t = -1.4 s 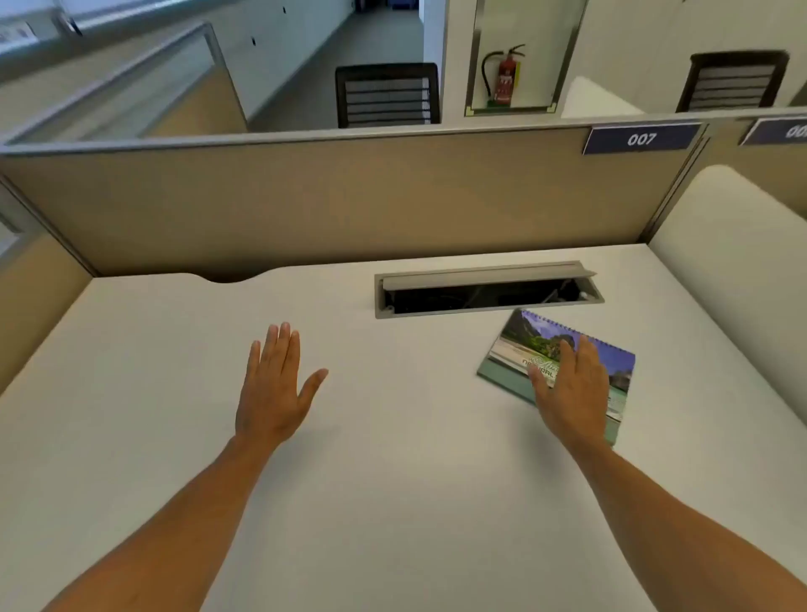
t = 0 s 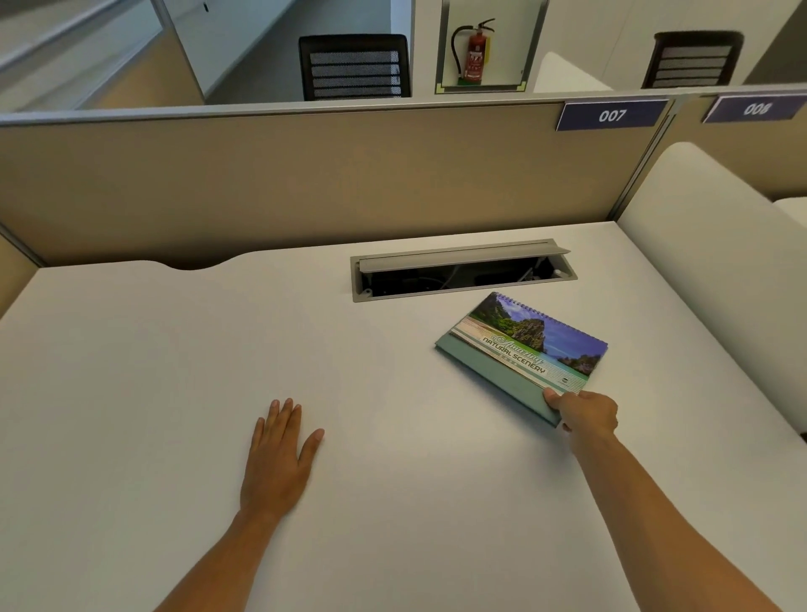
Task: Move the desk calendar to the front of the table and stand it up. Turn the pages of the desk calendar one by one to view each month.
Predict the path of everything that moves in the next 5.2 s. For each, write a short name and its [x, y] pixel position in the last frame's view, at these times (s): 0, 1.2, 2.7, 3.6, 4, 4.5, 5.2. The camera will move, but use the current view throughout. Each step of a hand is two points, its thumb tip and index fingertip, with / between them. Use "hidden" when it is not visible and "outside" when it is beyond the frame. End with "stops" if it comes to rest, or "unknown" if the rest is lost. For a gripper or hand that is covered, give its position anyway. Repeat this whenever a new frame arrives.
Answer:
spiral-bound desk calendar: [523, 353] [299, 332] [288, 284] [277, 272] [279, 277] [284, 277] [291, 281]
left hand: [316, 433]/[294, 407] [255, 404]/[241, 380] [245, 334]/[236, 324] stops
right hand: [544, 391]/[562, 400] [375, 348]/[373, 335] [350, 304]/[353, 302] [328, 194]/[312, 197] [310, 234]/[315, 238] [326, 175]/[326, 199] [344, 292]/[357, 289]

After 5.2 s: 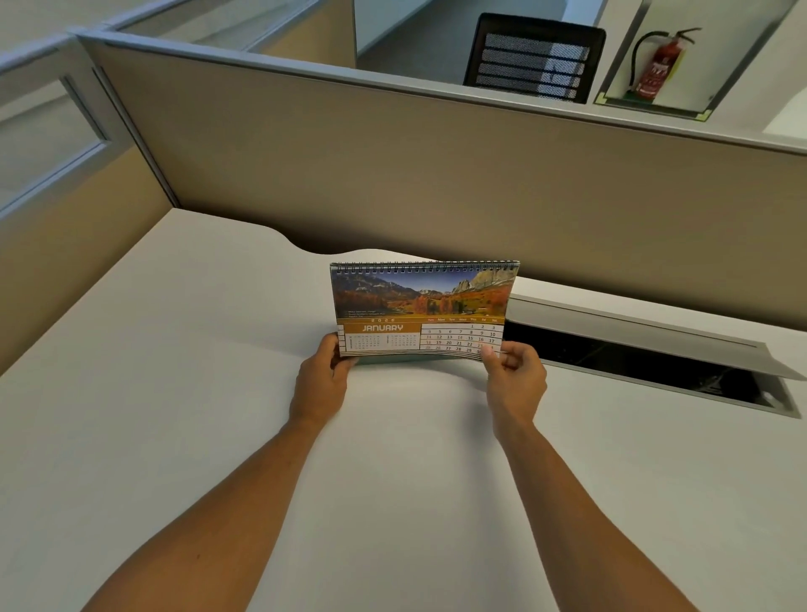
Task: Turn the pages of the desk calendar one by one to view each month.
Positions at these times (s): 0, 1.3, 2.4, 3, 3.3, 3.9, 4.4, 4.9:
spiral-bound desk calendar: [422, 310] [421, 309] [434, 322] [421, 305] [421, 309] [426, 319] [433, 311] [420, 309]
right hand: [484, 346]/[499, 345] [509, 284]/[527, 258] [535, 320]/[522, 329] [525, 245]/[516, 235] [488, 318]/[499, 304] [511, 326]/[510, 334] [575, 256]/[522, 286] [536, 252]/[542, 244]

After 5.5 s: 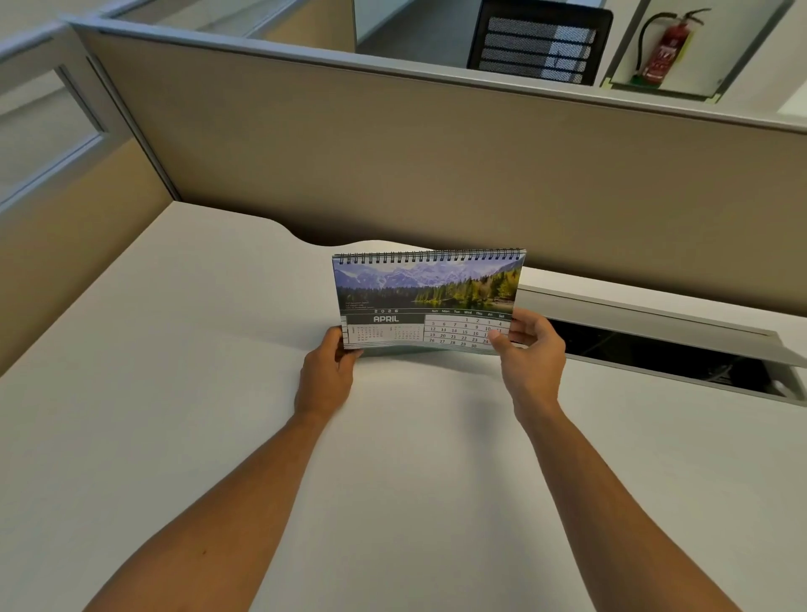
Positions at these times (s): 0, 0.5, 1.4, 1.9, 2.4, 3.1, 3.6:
right hand: [492, 330]/[509, 310] [521, 329]/[520, 336] [483, 255]/[493, 228] [493, 311]/[512, 291] [513, 313]/[515, 317] [539, 223]/[492, 226] [478, 274]/[487, 241]

